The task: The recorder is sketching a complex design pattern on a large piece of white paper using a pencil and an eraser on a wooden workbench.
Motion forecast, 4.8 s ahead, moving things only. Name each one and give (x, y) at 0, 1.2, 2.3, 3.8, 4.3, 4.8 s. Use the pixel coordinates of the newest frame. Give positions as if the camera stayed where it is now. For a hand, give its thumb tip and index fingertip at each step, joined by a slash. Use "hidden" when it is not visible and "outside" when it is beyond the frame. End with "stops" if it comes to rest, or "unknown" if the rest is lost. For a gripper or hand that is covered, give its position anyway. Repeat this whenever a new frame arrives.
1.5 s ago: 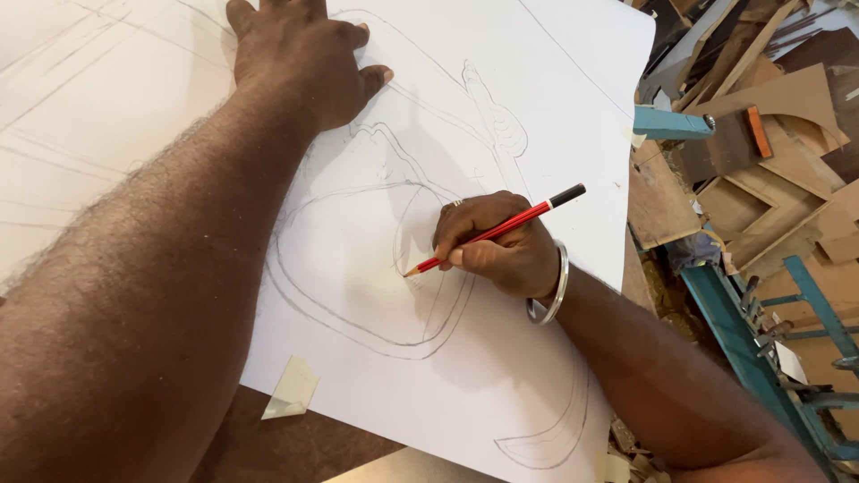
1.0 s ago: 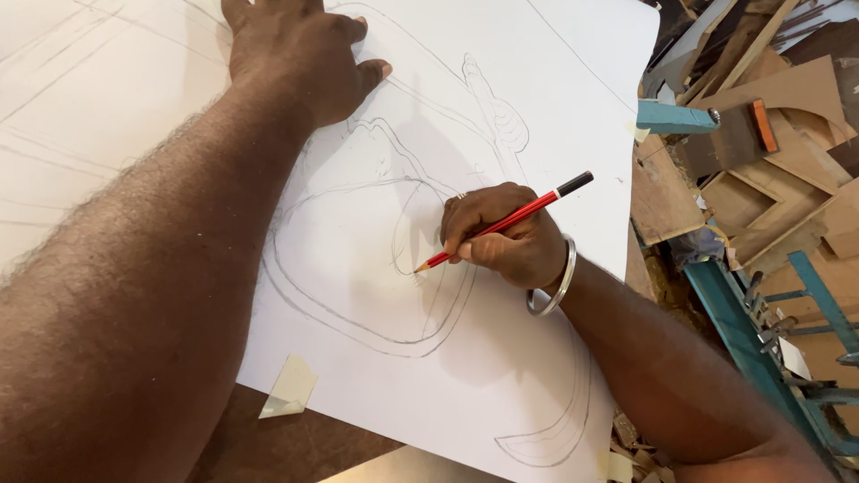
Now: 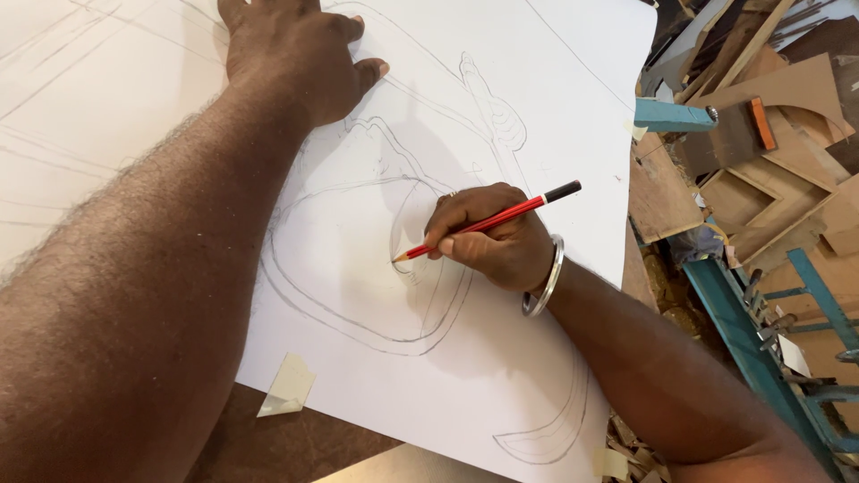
red pencil with black end: (487, 223) (487, 220) (504, 229) (507, 280) stops
left hand: (379, 72)/(351, 28) (377, 71)/(352, 26) (378, 72)/(350, 32) (375, 71)/(338, 48) stops
right hand: (448, 246)/(436, 248) (449, 236)/(432, 237) (468, 256)/(457, 254) (464, 307)/(460, 306) (466, 310)/(463, 312) (465, 299)/(459, 302)

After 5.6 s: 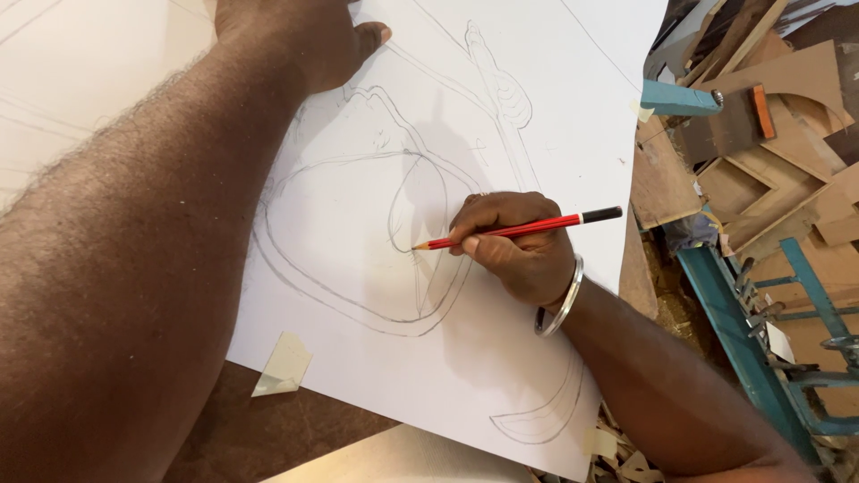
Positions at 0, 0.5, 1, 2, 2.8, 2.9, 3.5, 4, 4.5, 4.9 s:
red pencil with black end: (517, 229) (523, 249) (525, 280) (582, 231) (552, 221) (549, 217) (457, 140) (484, 233) (444, 314) (440, 313)
small eraser in red sleeve: hidden hidden hidden hidden hidden hidden (424, 123) (448, 214) (418, 296) (411, 286)
left hand: (382, 37)/(336, 20) (385, 35)/(336, 28) (388, 39)/(347, 16) (415, 43)/outside (380, 33)/(438, 7) (401, 55)/(455, 3) (430, 146)/(453, 61) (420, 111)/(443, 47) (410, 121)/(414, 76) (408, 122)/(409, 72)
right hand: (474, 244)/(459, 244) (481, 265)/(468, 261) (480, 302)/(473, 303) (552, 227)/(546, 213) (515, 215)/(505, 185) (513, 209)/(506, 179) (423, 140)/(432, 96) (445, 234)/(460, 206) (418, 315)/(429, 289) (417, 303)/(424, 287)

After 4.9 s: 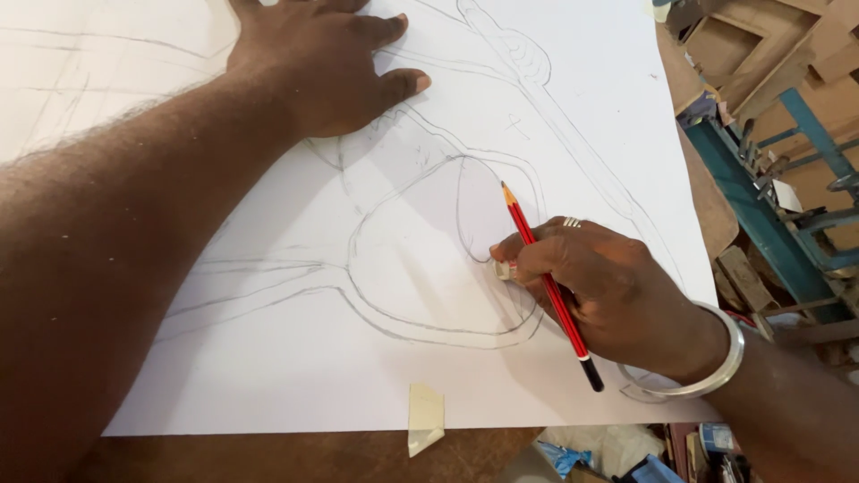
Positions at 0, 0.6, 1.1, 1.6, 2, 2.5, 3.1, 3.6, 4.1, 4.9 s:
red pencil with black end: (552, 287) (552, 286) (521, 288) (535, 290) (522, 281) (496, 266) (530, 275) (500, 260) (532, 254) (524, 262)
small eraser in red sleeve: (506, 270) (505, 268) (476, 275) (488, 284) (472, 273) (446, 255) (483, 263) (454, 246) (483, 239) (474, 244)
right hand: (517, 284)/(524, 267) (518, 283)/(523, 268) (498, 293)/(493, 276) (504, 298)/(505, 289) (493, 285)/(485, 272) (468, 266)/(458, 253) (493, 284)/(500, 268) (480, 254)/(470, 251) (498, 256)/(497, 241) (489, 259)/(492, 249)

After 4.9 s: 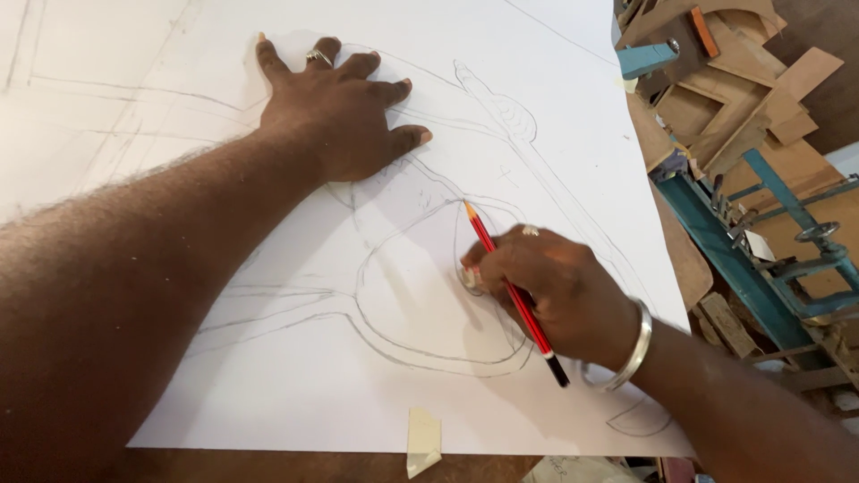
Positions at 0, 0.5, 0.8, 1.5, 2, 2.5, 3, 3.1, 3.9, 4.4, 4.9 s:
red pencil with black end: (515, 294) (512, 266) (513, 259) (518, 274) (500, 229) (519, 258) (549, 310) (543, 293) (537, 300) (542, 294) (550, 328)
small eraser in red sleeve: (471, 278) (472, 246) (474, 240) (477, 251) (463, 210) (478, 239) (503, 283) (498, 269) (491, 279) (500, 268) (504, 297)
right hand: (485, 291)/(487, 281) (477, 258)/(496, 253) (483, 257)/(493, 245) (483, 265)/(493, 258) (469, 221)/(477, 215) (489, 247)/(495, 238) (508, 294)/(518, 289) (503, 287)/(519, 282) (509, 297)/(507, 285) (506, 285)/(523, 278) (511, 313)/(512, 298)

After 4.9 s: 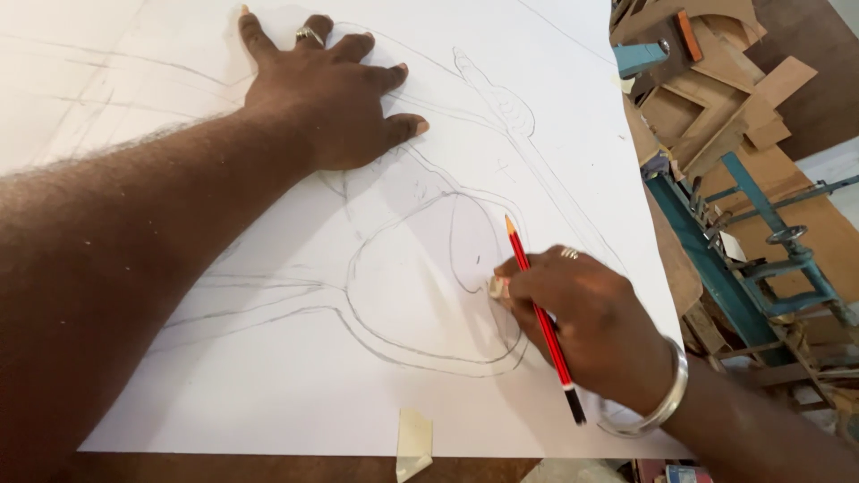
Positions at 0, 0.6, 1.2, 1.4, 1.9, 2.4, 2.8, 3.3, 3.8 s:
red pencil with black end: (544, 319) (580, 272) (547, 292) (536, 268) (570, 178) (557, 185) (644, 255) (607, 276) (607, 279)
small eraser in red sleeve: (499, 287) (533, 244) (506, 265) (497, 243) (525, 161) (472, 122) (455, 83) (453, 94) (450, 92)
left hand: (413, 123)/(396, 63) (419, 126)/(399, 66) (416, 123)/(398, 65) (417, 124)/(399, 67) (464, 161)/(463, 107) (474, 137)/(451, 134) (450, 97)/(430, 91) (448, 105)/(426, 97) (446, 103)/(425, 96)
right hand: (505, 303)/(507, 288) (539, 252)/(550, 243) (512, 275)/(522, 266) (503, 255)/(512, 250) (518, 175)/(547, 158) (506, 197)/(532, 161) (629, 259)/(579, 242) (568, 294)/(555, 290) (567, 298)/(551, 291)

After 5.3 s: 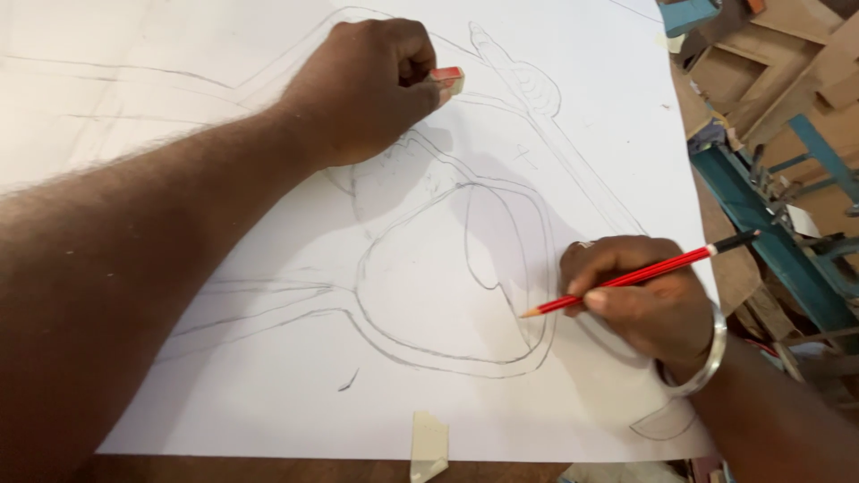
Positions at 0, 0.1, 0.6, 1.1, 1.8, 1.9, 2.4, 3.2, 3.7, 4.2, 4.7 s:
red pencil with black end: (639, 275) (648, 259) (646, 252) (535, 320) (548, 255) (538, 255) (500, 266) (499, 255) (504, 250) (536, 222) (589, 202)
small eraser in red sleeve: (447, 79) (448, 82) (458, 82) (462, 67) (443, 27) (445, 31) (444, 37) stops
left hand: (446, 90)/(420, 87) (448, 94)/(423, 88) (455, 91)/(430, 90) (461, 78)/(433, 77) (442, 43)/(422, 46) (442, 45)/(424, 47) (444, 49)/(423, 53) (444, 51)/(422, 56) stops
right hand: (596, 302)/(584, 303) (616, 278)/(600, 279) (604, 252)/(581, 240) (521, 249)/(510, 192) (521, 254)/(467, 246) (506, 268)/(465, 262) (477, 284)/(449, 280) (474, 267)/(447, 264) (472, 262)/(450, 256) (507, 228)/(483, 221) (559, 202)/(536, 198)

